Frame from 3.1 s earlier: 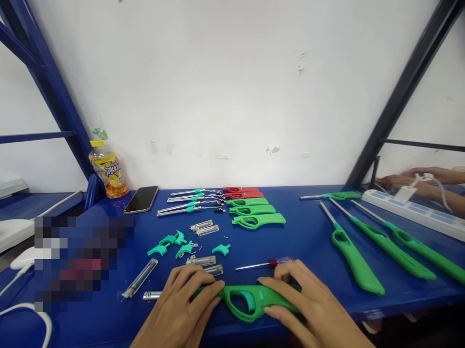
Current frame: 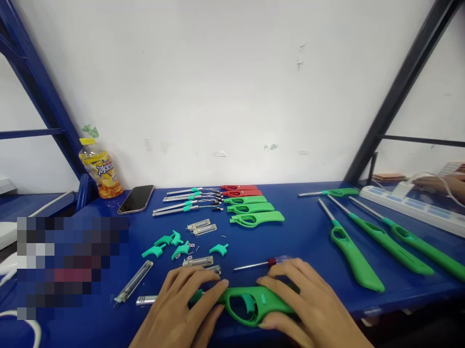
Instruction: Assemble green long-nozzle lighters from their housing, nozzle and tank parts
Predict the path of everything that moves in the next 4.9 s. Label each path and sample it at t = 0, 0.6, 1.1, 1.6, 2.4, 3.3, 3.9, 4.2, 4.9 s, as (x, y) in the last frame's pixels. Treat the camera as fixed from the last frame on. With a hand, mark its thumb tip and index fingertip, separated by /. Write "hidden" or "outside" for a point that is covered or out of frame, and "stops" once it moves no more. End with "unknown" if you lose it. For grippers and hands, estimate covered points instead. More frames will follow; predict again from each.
green long-nozzle lighter body: (230, 300) (228, 299) (229, 300) (230, 306) (229, 302) (237, 306) (234, 304) (232, 290) (232, 294)
green housing cover half: (259, 304) (257, 303) (258, 302) (260, 310) (260, 306) (263, 311) (262, 308) (261, 294) (264, 296)
left hand: (214, 297)/(229, 281) (202, 299)/(227, 286) (202, 299)/(231, 287) (193, 319)/(204, 292) (201, 299)/(225, 295) (228, 311)/(239, 287) (217, 297)/(232, 281) (213, 298)/(228, 277) (208, 299)/(229, 284)
right hand: (263, 317)/(260, 287) (260, 312)/(252, 277) (272, 302)/(253, 271) (271, 315)/(258, 286) (269, 323)/(258, 294) (268, 321)/(256, 297) (279, 318)/(264, 299) (286, 300)/(271, 292) (286, 300)/(274, 291)

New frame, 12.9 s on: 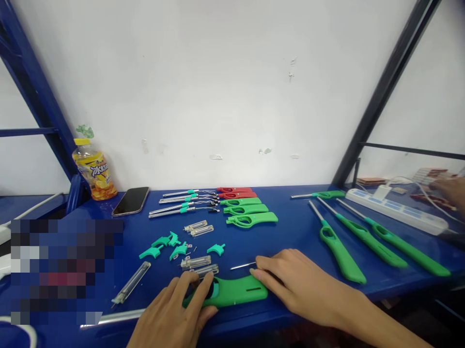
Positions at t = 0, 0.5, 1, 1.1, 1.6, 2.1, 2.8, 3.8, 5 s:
small screwdriver with purple and red handle: (251, 264) (251, 264) (261, 257) (260, 259) (294, 224) (276, 246) (279, 254) (276, 245) (288, 245)
right hand: (253, 269)/(265, 287) (254, 270)/(260, 284) (274, 255)/(269, 246) (273, 258)/(270, 257) (301, 209)/(295, 203) (279, 227)/(275, 222) (285, 244)/(280, 228) (268, 234)/(259, 219) (278, 231)/(274, 220)

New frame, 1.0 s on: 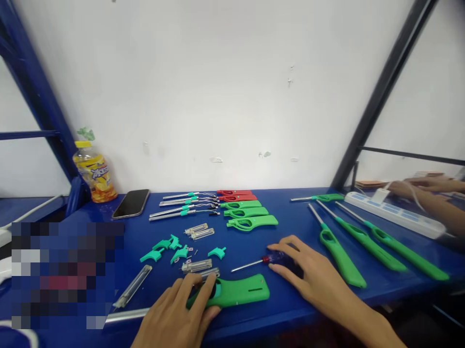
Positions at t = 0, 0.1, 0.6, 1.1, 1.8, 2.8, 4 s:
small screwdriver with purple and red handle: (262, 260) (261, 262) (295, 228) (279, 250) (282, 259) (278, 249) (290, 249)
right hand: (274, 258)/(270, 249) (273, 261)/(271, 259) (301, 213)/(295, 206) (280, 230)/(276, 226) (286, 247)/(281, 232) (269, 237)/(260, 222) (279, 235)/(274, 223)

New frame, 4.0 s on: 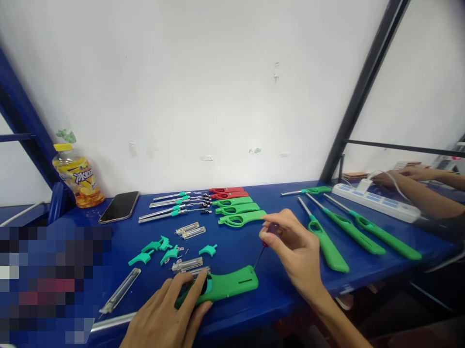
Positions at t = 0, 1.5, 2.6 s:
right hand: (265, 230)/(260, 219) (265, 238)/(260, 222) (257, 247)/(251, 226)

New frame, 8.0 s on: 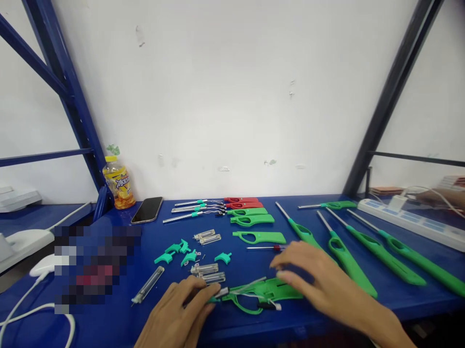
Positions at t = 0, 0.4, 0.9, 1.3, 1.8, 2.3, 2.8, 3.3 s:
right hand: (276, 271)/(269, 268) (270, 309)/(269, 298) (269, 305)/(271, 305) (271, 299)/(270, 305) (271, 299)/(270, 303) (272, 299)/(271, 304) (272, 298)/(271, 303) (270, 289)/(268, 295)

